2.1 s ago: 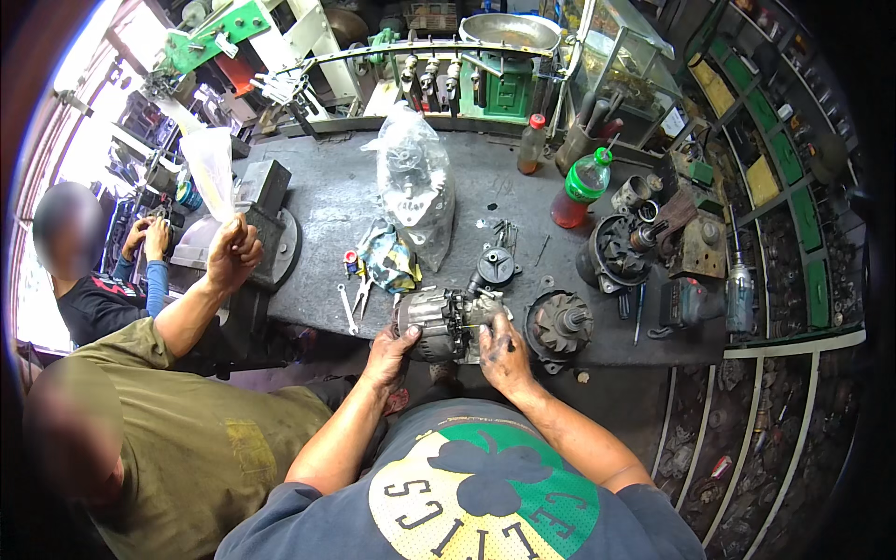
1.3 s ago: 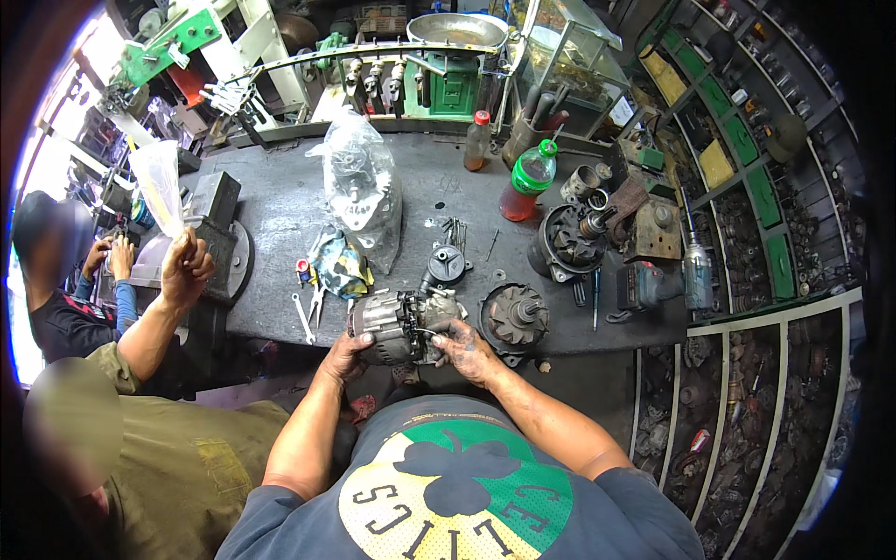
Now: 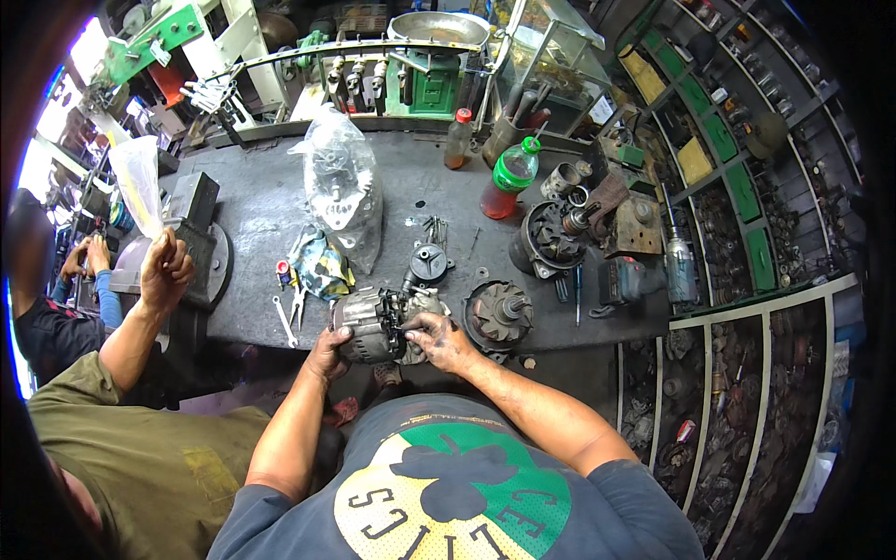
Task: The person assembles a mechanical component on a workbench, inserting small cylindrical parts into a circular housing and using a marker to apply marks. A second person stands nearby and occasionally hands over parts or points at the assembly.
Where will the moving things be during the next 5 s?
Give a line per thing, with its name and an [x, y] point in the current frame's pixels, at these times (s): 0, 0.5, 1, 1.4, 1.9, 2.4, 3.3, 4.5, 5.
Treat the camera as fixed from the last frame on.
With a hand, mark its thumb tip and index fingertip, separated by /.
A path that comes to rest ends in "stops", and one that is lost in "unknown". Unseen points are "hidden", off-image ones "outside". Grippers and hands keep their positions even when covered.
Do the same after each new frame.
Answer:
right hand: [404, 335]/[404, 331] [411, 330]/[414, 311] [417, 325]/[406, 297] [412, 328]/[410, 306] [410, 326]/[409, 300] [408, 325]/[415, 316] [403, 328]/[403, 325] [398, 315]/[407, 323] [397, 318]/[404, 327]

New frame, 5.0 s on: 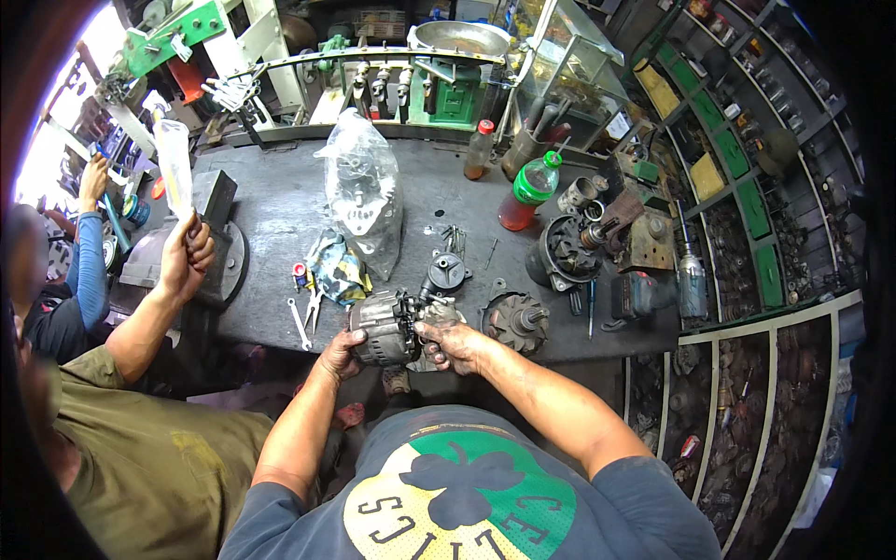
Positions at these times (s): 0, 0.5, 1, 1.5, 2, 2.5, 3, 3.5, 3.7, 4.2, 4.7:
silver alternator housing: [386, 329] [392, 327] [416, 354] [623, 301] [570, 301] [539, 308] [532, 310] [522, 315] stops
left hand: [362, 334]/[382, 315] [360, 327]/[374, 310] [320, 362]/[378, 318] [551, 322]/[554, 267] [548, 364]/[498, 260] [528, 361]/[473, 280] [521, 365]/[469, 287] [515, 366]/[467, 295] [513, 369]/[468, 298] [518, 366]/[485, 287] [501, 371]/[467, 290]
right hand: [413, 325]/[419, 334] [423, 325]/[419, 316] [462, 364]/[433, 351] [646, 306]/[596, 279] [595, 288]/[575, 270] [565, 288]/[540, 279] [557, 295]/[535, 286] [549, 300]/[533, 295] [549, 303]/[533, 297] [553, 306]/[542, 291] [560, 319]/[552, 299]

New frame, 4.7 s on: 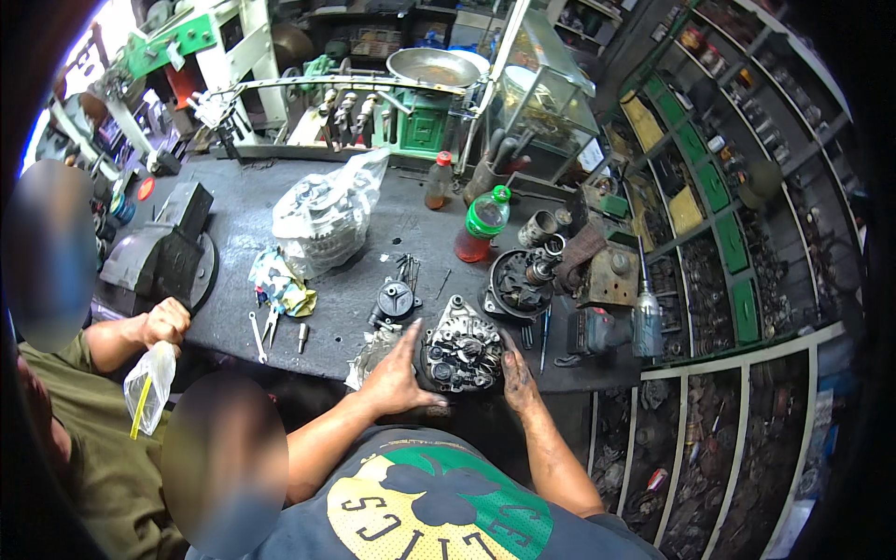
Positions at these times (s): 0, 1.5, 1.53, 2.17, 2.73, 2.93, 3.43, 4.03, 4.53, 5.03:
silver alternator housing: [461, 353] [461, 352] [461, 352] [461, 352] [424, 334] [428, 331] [437, 329] [434, 327] [437, 333] [444, 337]
small metal socket: [302, 337] [301, 337] [299, 336] [437, 421] [476, 415] [445, 409] [439, 397] [434, 393] [422, 393] [426, 394]
left hand: [443, 401]/[414, 320] [306, 346]/[299, 321] [304, 346]/[298, 321] [425, 434]/[420, 421] [416, 384]/[408, 367] [415, 377]/[412, 359] [419, 369]/[419, 339] [408, 361]/[411, 328] [406, 361]/[407, 336] [406, 363]/[408, 339]
right hand: [506, 354]/[504, 334] [473, 437]/[495, 415] [472, 438]/[492, 415] [452, 421]/[437, 415] [485, 409]/[481, 406] [449, 404]/[451, 398] [437, 400]/[438, 391] [431, 397]/[433, 387] [420, 397]/[423, 385] [421, 400]/[427, 387]

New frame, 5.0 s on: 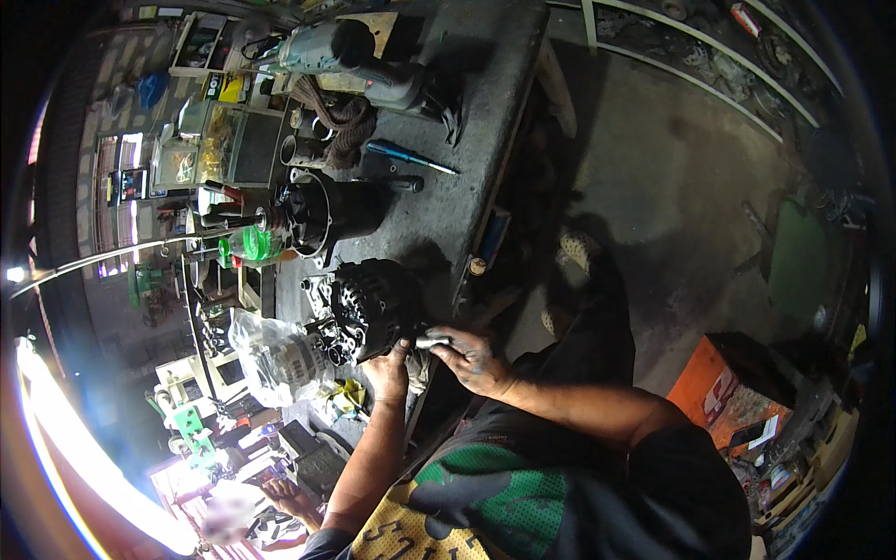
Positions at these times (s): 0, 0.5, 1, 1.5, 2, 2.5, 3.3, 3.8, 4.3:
small metal socket: [431, 340] [434, 342] [451, 337] [518, 258] [436, 224] [420, 232] stops
long thin bolt: [351, 269] [351, 269] [351, 269] [351, 269] [351, 269] [369, 251] [357, 348] [370, 331] [379, 315]
left hand: [406, 339]/[390, 324] [406, 340]/[389, 324] [411, 346]/[396, 325] [425, 347]/[382, 323] [409, 346]/[364, 344] [367, 255]/[365, 248] [374, 370]/[315, 373] [518, 401]/[497, 406] [497, 405]/[475, 405]
right hand: [432, 351]/[425, 335] [430, 355]/[424, 339] [454, 337]/[449, 330] [517, 267]/[518, 253] [459, 227]/[436, 211] [494, 203]/[468, 164] [356, 325]/[342, 327] [380, 316]/[358, 325] [392, 305]/[374, 307]

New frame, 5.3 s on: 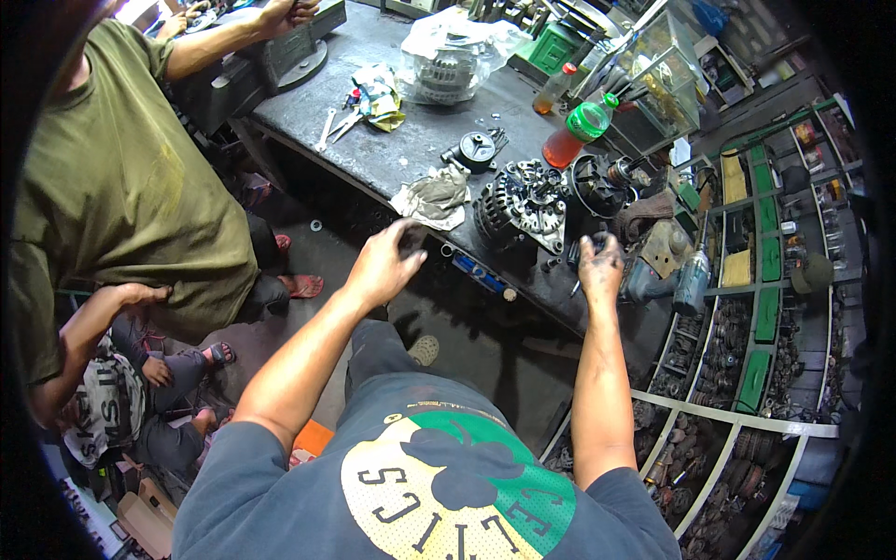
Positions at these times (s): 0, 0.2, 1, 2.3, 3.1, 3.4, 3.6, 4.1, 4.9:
blue-handled screwdriver: [584, 273] [589, 254] [539, 290] [576, 285] [558, 294] [588, 228] [574, 216] [575, 215] [545, 204]
left hand: [423, 255]/[415, 221] [467, 204]/[462, 162] [495, 229]/[507, 155] [507, 225]/[506, 161] [504, 227]/[503, 160] [506, 227]/[503, 160] [506, 227]/[503, 161] [507, 229]/[503, 162] [521, 239]/[531, 189]
right hand: [581, 240]/[598, 240] [573, 264]/[595, 265] [531, 309]/[516, 318] [576, 260]/[598, 243] [561, 278]/[578, 263] [592, 220]/[629, 196] [576, 206]/[611, 179] [577, 203]/[611, 180] [547, 200]/[568, 182]

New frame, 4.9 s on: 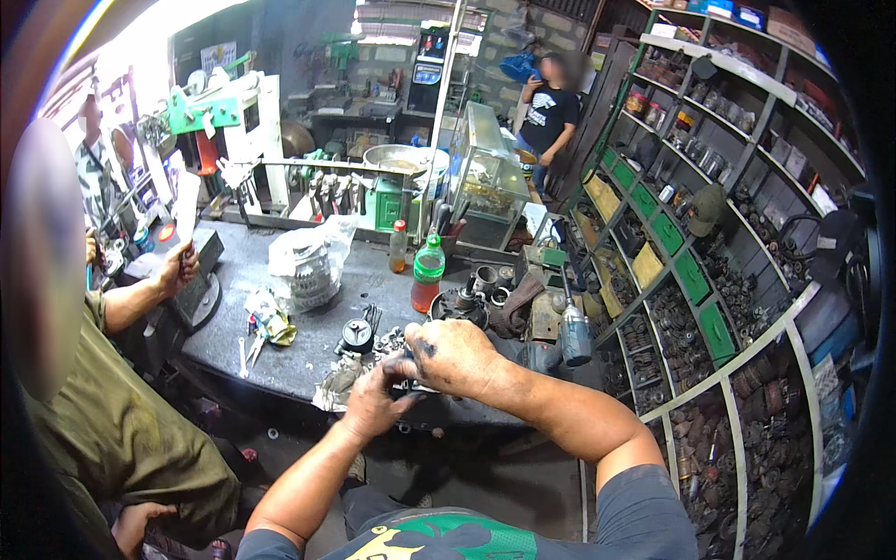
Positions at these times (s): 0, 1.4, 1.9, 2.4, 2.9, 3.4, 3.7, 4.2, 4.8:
blue-handled screwdriver: [407, 363] [413, 360] [411, 354] [422, 353] [432, 352] [426, 356] [418, 359] [418, 357] [416, 374]
left hand: [411, 392]/[398, 354] [416, 376]/[407, 337] [413, 376]/[406, 338] [419, 377]/[412, 335] [431, 376]/[424, 329] [435, 370]/[424, 329] [430, 375]/[419, 338] [421, 380]/[413, 336] [399, 399]/[376, 331]
right hand: [396, 366]/[410, 342] [402, 370]/[416, 342] [404, 369]/[420, 344] [410, 363]/[425, 342] [425, 361]/[428, 340] [429, 365]/[427, 340] [427, 371]/[415, 341] [416, 365]/[430, 347] [423, 376]/[418, 345]

